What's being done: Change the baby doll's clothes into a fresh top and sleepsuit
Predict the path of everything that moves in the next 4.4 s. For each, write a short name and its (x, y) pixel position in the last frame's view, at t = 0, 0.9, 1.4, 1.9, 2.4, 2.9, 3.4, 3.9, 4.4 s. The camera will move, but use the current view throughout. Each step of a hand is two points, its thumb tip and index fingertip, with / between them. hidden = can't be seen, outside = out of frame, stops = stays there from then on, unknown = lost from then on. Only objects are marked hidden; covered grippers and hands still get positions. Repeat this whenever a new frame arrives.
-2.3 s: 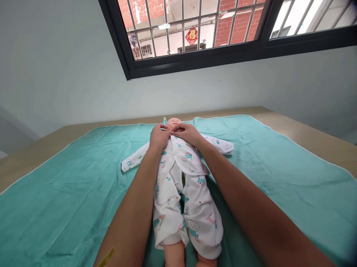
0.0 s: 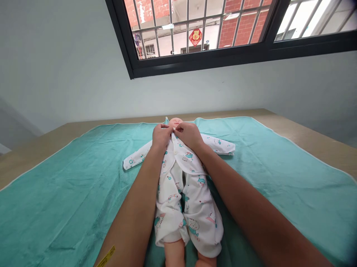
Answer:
left hand: (174, 130)/(169, 128) (175, 128)/(171, 127) (172, 133)/(169, 128) (164, 132)/(167, 130) (132, 159)/(128, 161) (124, 161)/(123, 165) (137, 173)/(138, 174) (162, 266)/(168, 242) outside/(210, 261)
right hand: (176, 131)/(176, 133) (177, 130)/(177, 135) (181, 130)/(173, 130) (181, 130)/(175, 130) (230, 145)/(230, 146) (235, 145)/(235, 145) (217, 179)/(225, 185) (224, 256)/(216, 259) outside

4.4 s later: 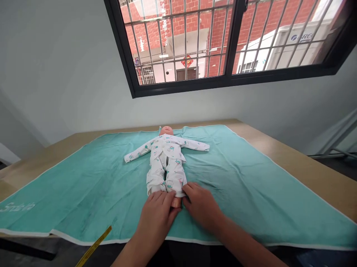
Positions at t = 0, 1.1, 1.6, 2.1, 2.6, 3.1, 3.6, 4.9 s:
left hand: (178, 207)/(177, 194) (179, 198)/(181, 195) (179, 191)/(182, 186) (177, 198)/(181, 196) (173, 191)/(176, 184) (163, 210)/(168, 198) (148, 195)/(150, 190) (143, 205)/(142, 194)
right hand: (187, 198)/(186, 198) (190, 202)/(189, 201) (192, 198)/(191, 196) (194, 202)/(190, 197) (192, 207)/(190, 209) (193, 219)/(187, 209) (173, 201)/(167, 203) (159, 205)/(157, 204)

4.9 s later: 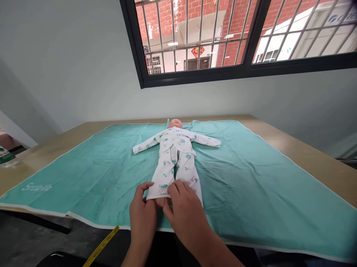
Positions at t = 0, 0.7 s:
left hand: (153, 197)/(152, 185) (142, 206)/(147, 197)
right hand: (170, 199)/(167, 197) (170, 211)/(171, 213)

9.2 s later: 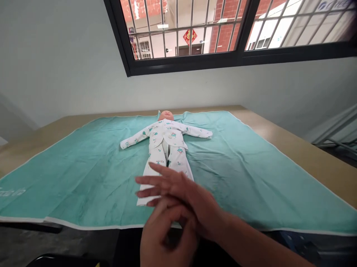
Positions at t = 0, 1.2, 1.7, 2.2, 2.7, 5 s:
right hand: (180, 173)/(149, 166) (202, 137)/(158, 130) (185, 157)/(159, 141) (190, 152)/(162, 144) unknown

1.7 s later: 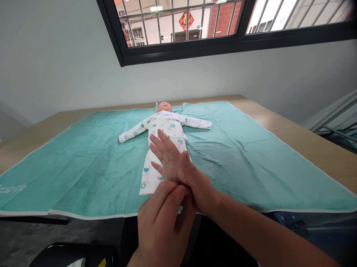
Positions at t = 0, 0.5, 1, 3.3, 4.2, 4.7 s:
crumpled cream printed baby clothes: hidden (86, 254) (86, 254) outside (296, 121) (274, 151)
left hand: (185, 194)/(192, 196) (185, 193)/(192, 195) (185, 200)/(191, 201) outside (266, 117)/(268, 111) (269, 150)/(259, 136)

